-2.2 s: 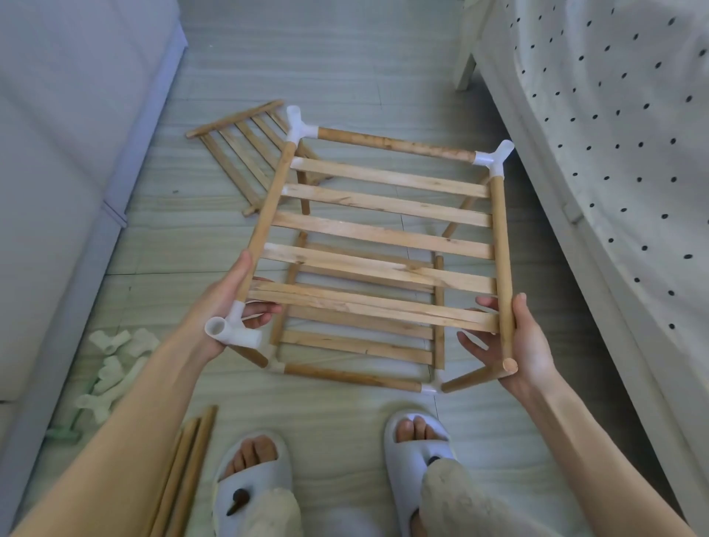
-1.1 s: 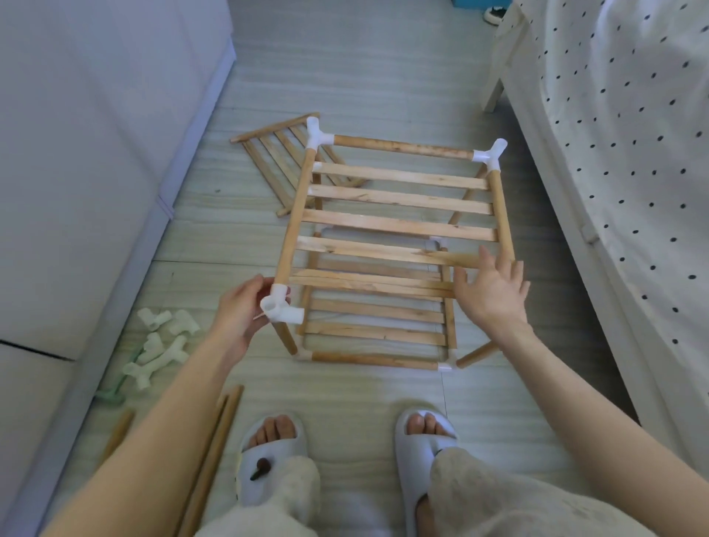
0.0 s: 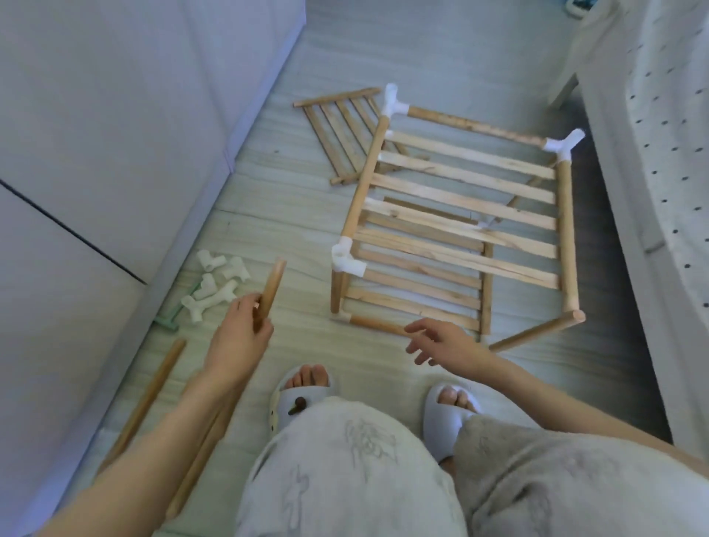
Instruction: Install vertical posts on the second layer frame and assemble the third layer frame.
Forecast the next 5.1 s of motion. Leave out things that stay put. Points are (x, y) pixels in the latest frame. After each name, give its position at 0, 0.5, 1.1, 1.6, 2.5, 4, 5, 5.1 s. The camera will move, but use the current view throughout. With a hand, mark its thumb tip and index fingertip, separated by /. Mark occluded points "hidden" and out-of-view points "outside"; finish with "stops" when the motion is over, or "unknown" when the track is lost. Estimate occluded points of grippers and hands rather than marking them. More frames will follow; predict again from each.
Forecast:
long wooden rod: (241, 371) (446, 214) (516, 282) (491, 302) (486, 300) (464, 297) stops
left hand: (267, 317)/(263, 300) (410, 160)/(398, 149) (329, 215)/(317, 221) (344, 232)/(350, 237) (342, 231)/(348, 236) (343, 239)/(356, 252) (219, 308)/(223, 282) (220, 309)/(225, 281)
right hand: (413, 334)/(403, 330) (432, 247)/(426, 219) (464, 274)/(478, 280) (450, 295)/(462, 302) (452, 290)/(458, 286) (417, 286)/(427, 296) (306, 239)/(315, 252) (307, 242)/(315, 255)

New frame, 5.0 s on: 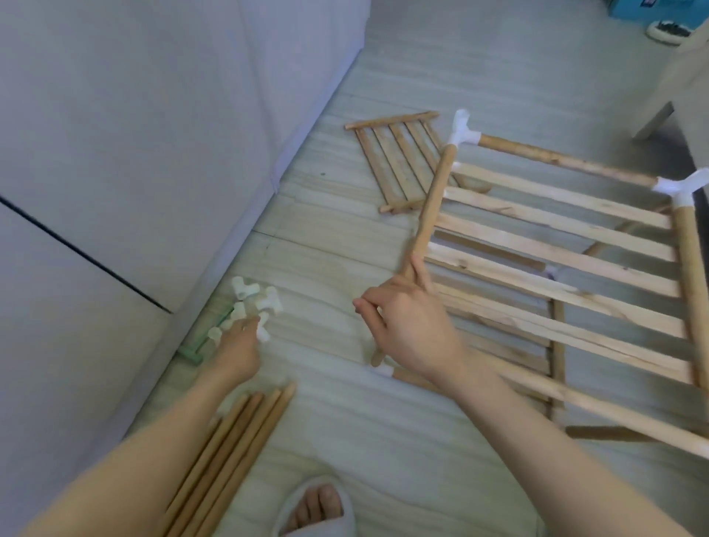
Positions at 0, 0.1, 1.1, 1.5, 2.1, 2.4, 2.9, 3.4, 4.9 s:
wooden slatted rack frame: (554, 282) (554, 282) (554, 282) (554, 282) (554, 282) (554, 282) (554, 282) (554, 282) (536, 271)
long wooden rod: (565, 393) (565, 393) (565, 393) (565, 393) (535, 380) (530, 379) (535, 379) (545, 374) (515, 360)
white plastic corner connector: (255, 328) (257, 328) (700, 364) hidden outside outside outside outside (682, 416)
left hand: (248, 348)/(255, 317) (249, 348)/(257, 315) (585, 246)/(650, 276) outside (628, 431)/(630, 395) (631, 417)/(632, 397) (661, 426)/(649, 403) (668, 419)/(658, 397) (687, 430)/(652, 405)
right hand: (357, 291)/(364, 304) (358, 294)/(364, 308) (663, 384)/(658, 264) unknown

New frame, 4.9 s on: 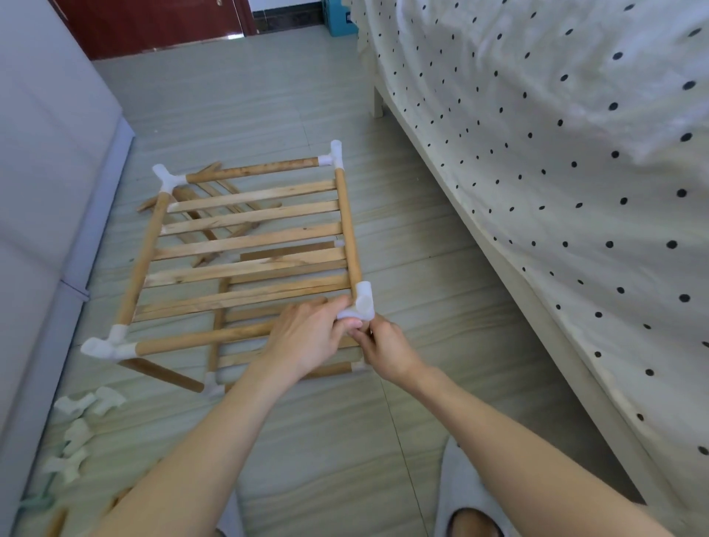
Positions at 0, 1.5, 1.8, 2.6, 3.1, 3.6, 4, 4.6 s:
wooden slatted rack frame: (249, 260) (240, 264) (242, 260) (255, 272) (246, 283) (233, 299) (245, 295) (277, 295)
long wooden rod: (244, 332) (224, 339) (181, 335) (136, 338) (103, 330) (82, 335) (98, 326) (129, 311)
white plastic corner connector: (360, 304) (344, 321) (297, 348) (230, 392) (147, 417) (130, 425) (143, 418) (153, 410)
left hand: (358, 312)/(348, 308) (340, 325)/(336, 325) (277, 336)/(280, 364) (225, 375)/(216, 374) (139, 408)/(143, 394) (115, 408)/(121, 390) (133, 399)/(131, 380) (147, 379)/(126, 369)
right hand: (348, 326)/(353, 332) (370, 316)/(349, 309) (323, 294)/(318, 303) (261, 379)/(255, 349) (199, 395)/(186, 378) (181, 398)/(163, 382) (187, 400)/(168, 383) (198, 400)/(184, 384)

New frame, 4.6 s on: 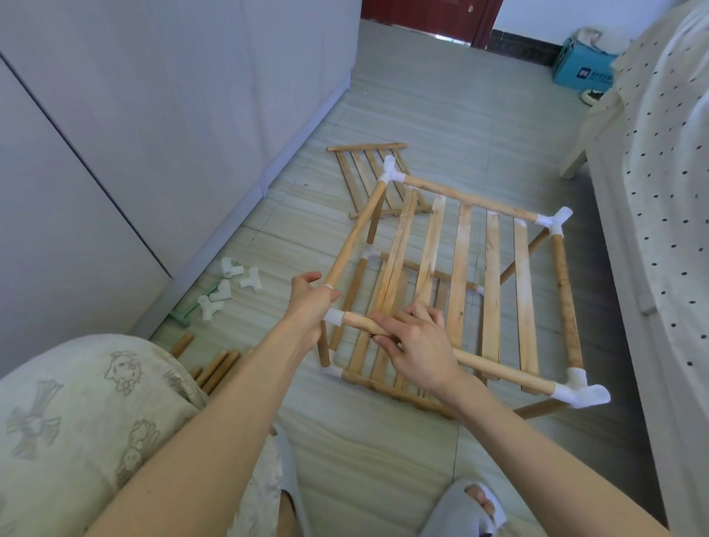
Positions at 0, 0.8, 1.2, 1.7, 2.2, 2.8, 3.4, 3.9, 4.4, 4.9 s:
wooden slatted rack frame: (454, 288) (467, 293) (475, 296) (491, 306) (494, 310) (487, 312) (485, 305) (485, 303) (484, 297) (479, 298)
long wooden rod: (357, 235) (374, 248) (383, 248) (396, 253) (397, 254) (393, 259) (392, 257) (391, 259) (390, 257) (386, 262)
white plastic corner connector: (331, 314) (364, 339) (366, 336) (371, 335) (366, 339) (374, 350) (376, 342) (380, 344) (381, 344) (384, 350)
left hand: (335, 289)/(320, 272) (373, 344)/(387, 329) (373, 344)/(388, 327) (404, 319)/(387, 266) (402, 306)/(383, 317) (402, 315)/(391, 323) (388, 286)/(400, 295) (390, 285)/(394, 307) (387, 281)/(401, 306) (391, 284)/(394, 313)
right hand: (374, 330)/(365, 311) (405, 348)/(395, 328) (405, 351)/(398, 331) (404, 352)/(395, 330) (394, 363)/(395, 345) (396, 370)/(404, 360) (386, 353)/(410, 341) (379, 353)/(395, 352) (403, 360)/(423, 349) (418, 362)/(436, 364)

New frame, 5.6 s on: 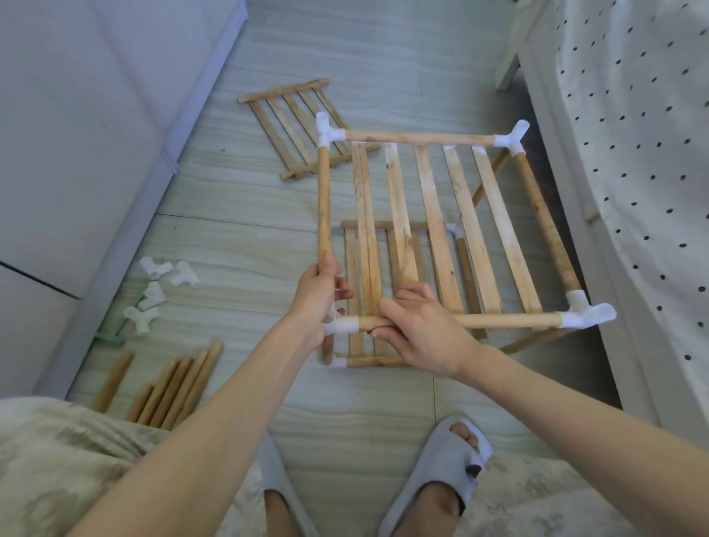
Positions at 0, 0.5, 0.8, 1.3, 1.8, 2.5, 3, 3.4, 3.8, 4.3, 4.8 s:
wooden slatted rack frame: (432, 233) (432, 229) (425, 220) (422, 225) (409, 224) stops
long wooden rod: (325, 221) (324, 216) (321, 201) (315, 174) stops
white plastic corner connector: (339, 323) (336, 317) (326, 293) (314, 278) (301, 262) stops
bundle of short wooden rods: (131, 399) hidden hidden hidden (61, 445) (100, 416) (91, 375) outside (275, 153) (415, 247) (396, 243)
short wooden post: hidden hidden hidden hidden hidden hidden hidden (46, 202) (370, 150) outside outside
short wooden post: hidden hidden hidden hidden hidden hidden hidden hidden (364, 245) (403, 283) (377, 274)
left hand: (325, 251)/(342, 268) (324, 250)/(342, 260) (320, 237)/(336, 244) (213, 165)/(234, 182) (119, 392)/(112, 364) (161, 413)/(114, 380) (145, 360)/(114, 339) (115, 174)/(62, 150) (318, 23)/(311, 35) (429, 144)/(393, 129) (389, 143)/(372, 139)
right hand: (376, 328)/(390, 325) (374, 323)/(387, 320) (363, 301)/(375, 298) (272, 262)/(275, 237) (228, 348)/(222, 322) (261, 376)/(255, 344) (230, 356)/(240, 354) (121, 292)/(136, 280) (363, 209)/(372, 254) (586, 248)/(587, 254) (603, 247)/(606, 252)

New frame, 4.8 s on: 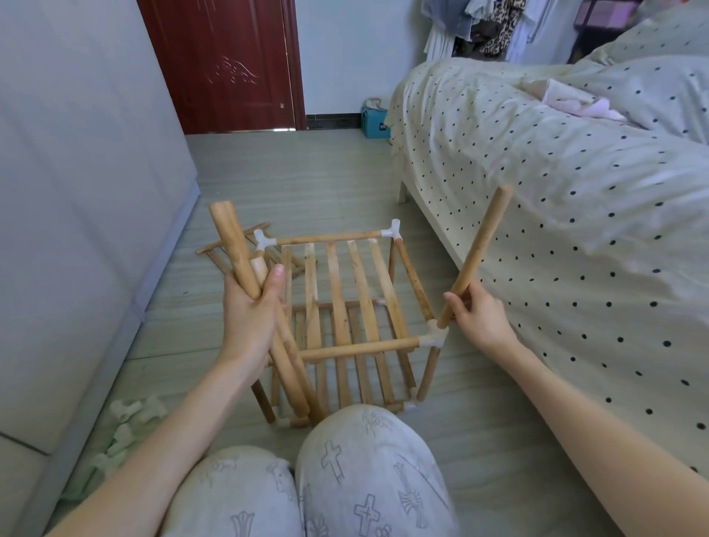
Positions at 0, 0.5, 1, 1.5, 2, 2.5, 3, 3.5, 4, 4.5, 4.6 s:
wooden slatted rack frame: (341, 316) (341, 316) (341, 316) (341, 316) (341, 316) (341, 316) (341, 316) (341, 316) (368, 311) (379, 306) (374, 305)
long wooden rod: (256, 292) (256, 292) (256, 292) (256, 292) (256, 292) hidden hidden hidden (292, 323) (344, 339) (340, 338)
white plastic corner connector: (251, 358) (251, 358) (251, 358) (251, 358) (251, 358) (251, 358) (251, 358) (251, 358) (331, 388) (419, 386) (416, 384)
bundle of short wooden rods: (266, 310) (275, 311) (284, 310) (253, 299) (169, 325) (119, 382) (122, 386) (127, 381) (160, 408) (289, 360) (296, 352)
short wooden post: (474, 257) (463, 266) (468, 268) (459, 265) (459, 265) (459, 265) (459, 265) (459, 265) (501, 242) (520, 210) (519, 208)
short wooden post: (288, 341) (301, 340) (311, 339) (293, 333) (238, 347) (240, 274) (215, 286) (218, 288) (325, 319) (446, 314) (447, 312)
left hand: (276, 263)/(265, 264) (290, 264)/(279, 265) (296, 264)/(286, 262) (263, 264)/(251, 257) (178, 282)/(185, 285) (116, 344)/(114, 345) (123, 346)/(120, 346) (126, 343)/(122, 342) (190, 365)/(188, 370) (315, 358)/(338, 331) (318, 353)/(345, 325)
right hand: (445, 292)/(450, 295) (439, 307)/(442, 308) (441, 310)/(447, 313) (362, 334)/(364, 338) (234, 357)/(240, 358) (227, 289)/(235, 291) (205, 308)/(211, 297) (211, 316)/(215, 310) (312, 353)/(315, 354) (405, 318)/(423, 359) (400, 316)/(425, 359)

